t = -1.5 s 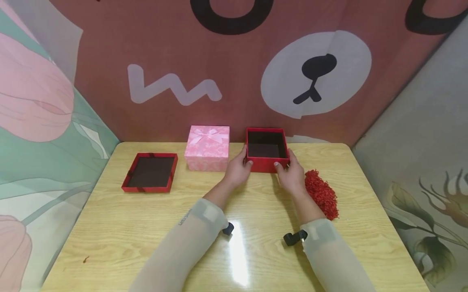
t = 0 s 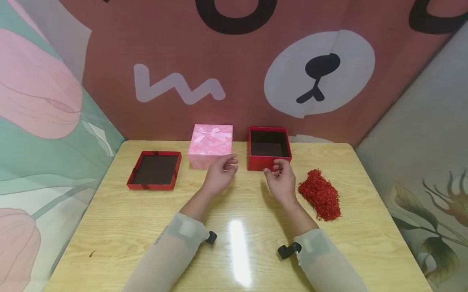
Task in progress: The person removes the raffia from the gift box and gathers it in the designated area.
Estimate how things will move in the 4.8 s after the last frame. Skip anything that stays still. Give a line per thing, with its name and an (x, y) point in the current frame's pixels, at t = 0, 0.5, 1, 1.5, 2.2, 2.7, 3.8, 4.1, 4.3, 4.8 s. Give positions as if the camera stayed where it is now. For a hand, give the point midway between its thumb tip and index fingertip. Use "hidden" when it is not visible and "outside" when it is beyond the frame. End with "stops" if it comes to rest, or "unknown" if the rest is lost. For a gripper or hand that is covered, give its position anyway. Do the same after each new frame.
pink lid with bow: (211, 140) (211, 140) (211, 140) (211, 140) (211, 141) (211, 141) (215, 155) (216, 161) (218, 166) (223, 178)
pink gift box base: (206, 162) (206, 162) (206, 162) (206, 162) (211, 163) (211, 164) (215, 179) (218, 185) (218, 192) (223, 204)
left hand: (239, 161) (217, 159) (202, 157) (195, 157) (196, 153) (197, 152) (200, 169) (202, 176) (203, 182) (207, 195)
right hand: (272, 166) (254, 167) (243, 167) (235, 164) (228, 154) (228, 151) (234, 166) (236, 173) (238, 178) (244, 192)

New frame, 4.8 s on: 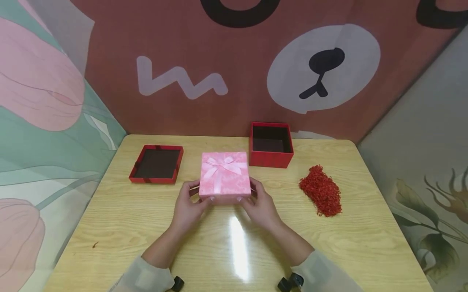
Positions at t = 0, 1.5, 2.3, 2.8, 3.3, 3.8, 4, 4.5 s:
pink lid with bow: (224, 174) (248, 191) (249, 187) (243, 181) (226, 177) (205, 183) (193, 183) (181, 188)
pink gift box base: (225, 200) (248, 219) (250, 196) stops
left hand: (209, 190) (231, 208) (231, 205) (223, 199) (195, 193) (168, 189) (165, 192) (156, 201)
right hand: (245, 187) (269, 208) (270, 204) (266, 197) (252, 193) (235, 196) (222, 201) (205, 198)

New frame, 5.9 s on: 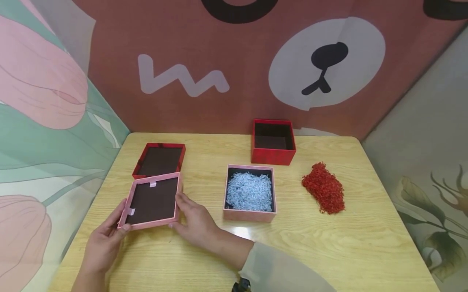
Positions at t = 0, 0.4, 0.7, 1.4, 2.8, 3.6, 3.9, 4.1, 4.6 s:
left hand: (130, 214) (125, 215) (125, 213) (127, 211) (156, 200) (206, 200) (217, 200) (222, 198) (229, 198)
right hand: (174, 208) (169, 215) (167, 219) (168, 219) (188, 208) (212, 199) (218, 196) (225, 193) (239, 186)

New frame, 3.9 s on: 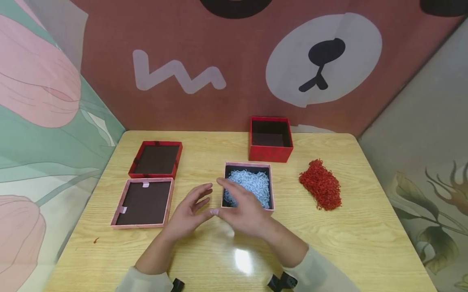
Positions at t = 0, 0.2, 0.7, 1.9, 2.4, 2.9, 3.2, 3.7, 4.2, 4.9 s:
light blue raffia bunch: (250, 186) (250, 186) (250, 186) (233, 187) (232, 191) (231, 195) (231, 196) (235, 197) (244, 193) (254, 187)
left hand: (215, 198) (220, 196) (227, 196) stops
right hand: (216, 195) (223, 191) (237, 184) (234, 187) (230, 193) (229, 199) (229, 202) (230, 201) (235, 192) (245, 182)

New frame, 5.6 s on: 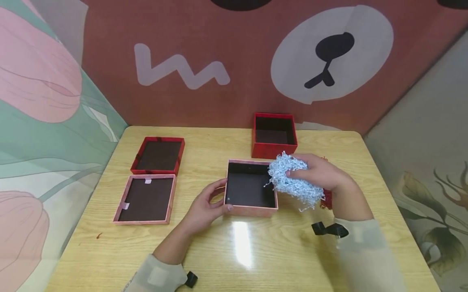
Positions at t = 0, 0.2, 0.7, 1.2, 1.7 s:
light blue raffia bunch: (294, 181) (301, 183) (292, 186) (288, 189) (288, 190)

